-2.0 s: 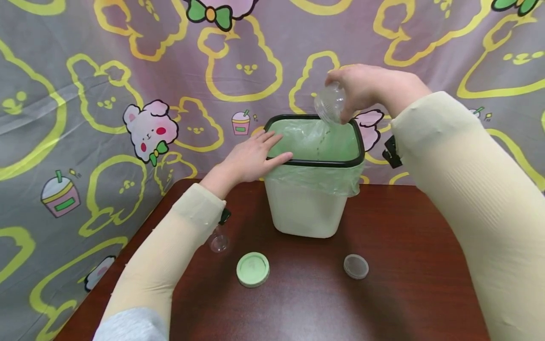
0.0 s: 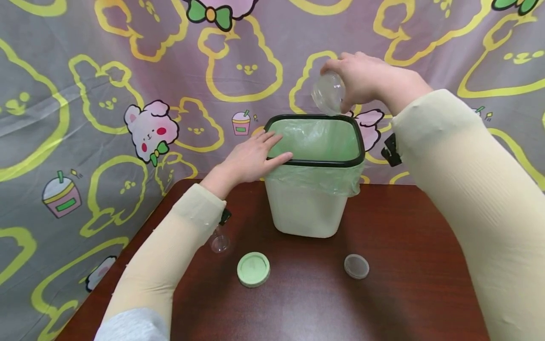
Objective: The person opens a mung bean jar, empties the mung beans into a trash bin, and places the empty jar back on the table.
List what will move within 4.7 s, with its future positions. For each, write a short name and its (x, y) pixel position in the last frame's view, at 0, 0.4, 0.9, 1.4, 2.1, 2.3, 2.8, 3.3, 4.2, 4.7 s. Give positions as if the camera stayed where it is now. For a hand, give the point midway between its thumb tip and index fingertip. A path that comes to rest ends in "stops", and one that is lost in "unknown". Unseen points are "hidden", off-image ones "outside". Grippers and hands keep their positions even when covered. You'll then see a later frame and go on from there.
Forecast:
clear plastic jar: (330, 93) (331, 103) (330, 103) (328, 104) (329, 108) (330, 110) (329, 104) (329, 111) (328, 106) (329, 103)
right hand: (334, 94) (337, 101) (334, 98) (333, 98) (333, 106) (333, 108) (333, 101) (332, 106) (331, 105) (329, 97)

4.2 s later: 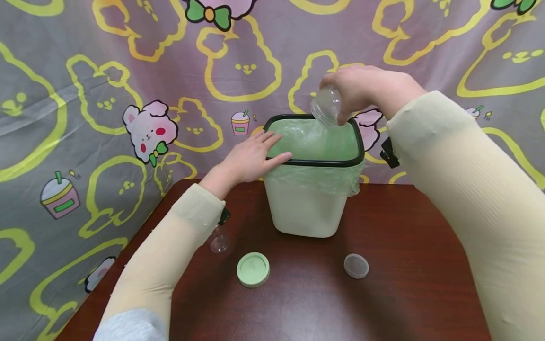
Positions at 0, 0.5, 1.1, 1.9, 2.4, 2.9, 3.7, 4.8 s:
clear plastic jar: (327, 105) (329, 102) (342, 94) (378, 95) (401, 113) (404, 148) (395, 192) (385, 220)
right hand: (330, 104) (329, 96) (342, 87) (387, 81) (400, 105) (405, 143) (396, 191) (387, 219)

